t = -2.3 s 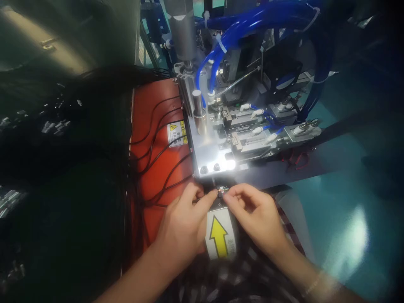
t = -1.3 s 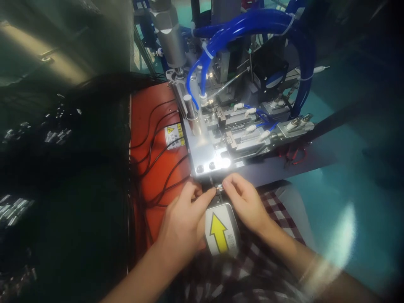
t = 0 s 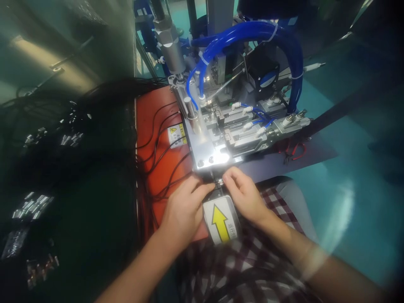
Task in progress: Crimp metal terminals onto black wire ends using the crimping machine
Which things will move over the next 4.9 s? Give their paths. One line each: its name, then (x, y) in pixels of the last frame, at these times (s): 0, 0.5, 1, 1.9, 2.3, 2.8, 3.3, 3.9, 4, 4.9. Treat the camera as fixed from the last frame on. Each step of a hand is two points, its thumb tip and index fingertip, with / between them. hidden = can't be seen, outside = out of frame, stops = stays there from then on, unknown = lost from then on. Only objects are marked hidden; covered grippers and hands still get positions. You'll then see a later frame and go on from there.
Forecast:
black cable with stripped end: (207, 184) (209, 187) (212, 190) (201, 201) (195, 205) (189, 207) (189, 205) (187, 209) (186, 210) (177, 198)
left hand: (201, 192)/(215, 188) (200, 193)/(214, 188) (201, 192)/(213, 188) (189, 196)/(192, 194) (171, 201)/(182, 197) (171, 215)/(181, 198) (172, 213)/(182, 198) (170, 214)/(182, 197) (170, 214)/(182, 197) (168, 201)/(181, 181)
right hand: (225, 175)/(228, 186) (225, 176)/(228, 187) (225, 176)/(230, 188) (225, 176)/(231, 186) (225, 177)/(231, 187) (225, 177)/(231, 188) (223, 175)/(232, 188) (250, 193)/(241, 181) (254, 198)/(248, 188) (254, 243)/(249, 238)

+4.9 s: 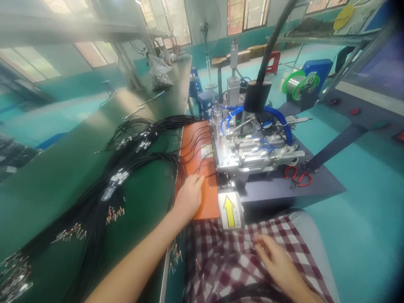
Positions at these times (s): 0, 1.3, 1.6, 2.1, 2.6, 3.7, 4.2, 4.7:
black cable with stripped end: (195, 240) (192, 242) (201, 238) (217, 197) (205, 221) (203, 227) (206, 231) (199, 236)
black cable with stripped end: hidden hidden hidden hidden hidden hidden (190, 197) (210, 201)
left hand: (197, 187)/(206, 177) (199, 186)/(208, 177) (199, 186)/(208, 177) (199, 177)/(206, 172) (174, 178)/(176, 180) (172, 169)/(177, 167) (187, 188)/(189, 193) (198, 186)/(207, 184)
right hand: (257, 245)/(253, 243) (192, 255)/(192, 265) (199, 269)/(201, 255) (238, 211)/(241, 225) (220, 241)/(223, 257) (216, 259)/(210, 257) (218, 255)/(207, 236) (210, 271)/(198, 251)

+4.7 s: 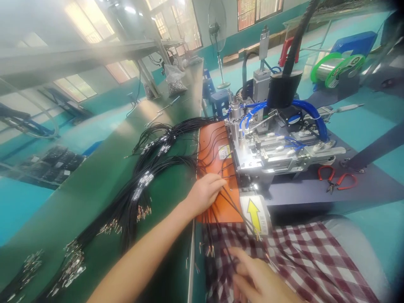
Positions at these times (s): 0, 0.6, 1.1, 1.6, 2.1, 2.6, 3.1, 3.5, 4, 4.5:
black cable with stripped end: (232, 205) (234, 214) (232, 217) (224, 222) (224, 223) (227, 207) (227, 206) (238, 209) (261, 206) (259, 192)
bundle of black cables: (163, 165) (162, 166) (165, 164) (176, 160) (171, 163) stops
left hand: (219, 188)/(228, 186) (162, 170)/(159, 165) (164, 169)/(161, 165) (179, 165)/(179, 159) (220, 205)/(222, 211) (210, 191)/(213, 184) (203, 156)/(200, 153) (228, 186)/(229, 176) (260, 211)/(262, 216) (261, 191)/(260, 195)
right hand: (237, 279)/(223, 256) (261, 249)/(268, 252) (256, 236)/(259, 252) (247, 247)/(248, 260) (254, 259)/(239, 238) (246, 232)/(236, 232) (251, 230)/(241, 232) (255, 220)/(256, 223) (282, 204)/(280, 206) (271, 191)/(269, 191)

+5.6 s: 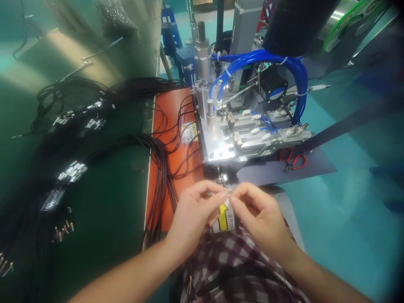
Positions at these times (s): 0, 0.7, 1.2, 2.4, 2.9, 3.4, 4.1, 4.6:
right hand: (231, 198)/(234, 208) (231, 191)/(233, 194) (230, 190)/(233, 197) (228, 192)/(231, 195) (228, 192)/(230, 197) (232, 192)/(233, 195) (227, 192)/(230, 197) (231, 188)/(232, 198)

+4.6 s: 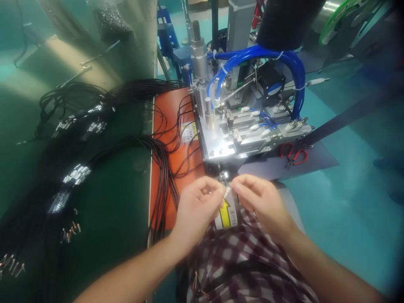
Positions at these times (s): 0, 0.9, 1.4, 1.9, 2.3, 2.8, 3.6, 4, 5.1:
black cable with stripped end: (226, 189) (227, 188) (231, 192) (233, 195) (230, 188) (225, 189) (225, 189) (225, 190) (228, 182)
left hand: (229, 188)/(222, 196) (230, 189)/(222, 196) (235, 197)/(229, 198) (236, 199)/(231, 202) (231, 192)/(224, 196) (227, 190)/(220, 194) (225, 188)/(219, 195) (227, 189)/(220, 196) (228, 187)/(226, 186)
right hand: (231, 184)/(233, 194) (230, 187)/(233, 193) (233, 189)/(236, 195) (238, 185)/(240, 192) (234, 187)/(236, 193) (226, 191)/(230, 194) (227, 186)/(230, 194) (227, 188)/(230, 194) (230, 177)/(237, 188)

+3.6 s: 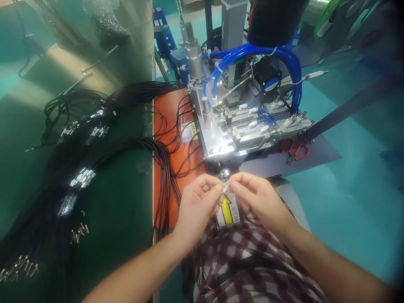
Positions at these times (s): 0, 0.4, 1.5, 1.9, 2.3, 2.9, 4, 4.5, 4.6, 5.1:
black cable with stripped end: (225, 186) (225, 187) (228, 180) (222, 174) stops
left hand: (225, 185)/(220, 192) (227, 186)/(221, 193) (228, 184)/(226, 184) (213, 179)/(221, 178) (211, 180)/(222, 172) stops
right hand: (227, 183)/(230, 190) (227, 185)/(230, 191) (230, 174)/(237, 185) (230, 168)/(236, 178) (227, 167)/(235, 178) (227, 167)/(233, 177) (228, 166)/(232, 175) (226, 167)/(233, 177) (226, 167)/(232, 176) (230, 166)/(233, 177)

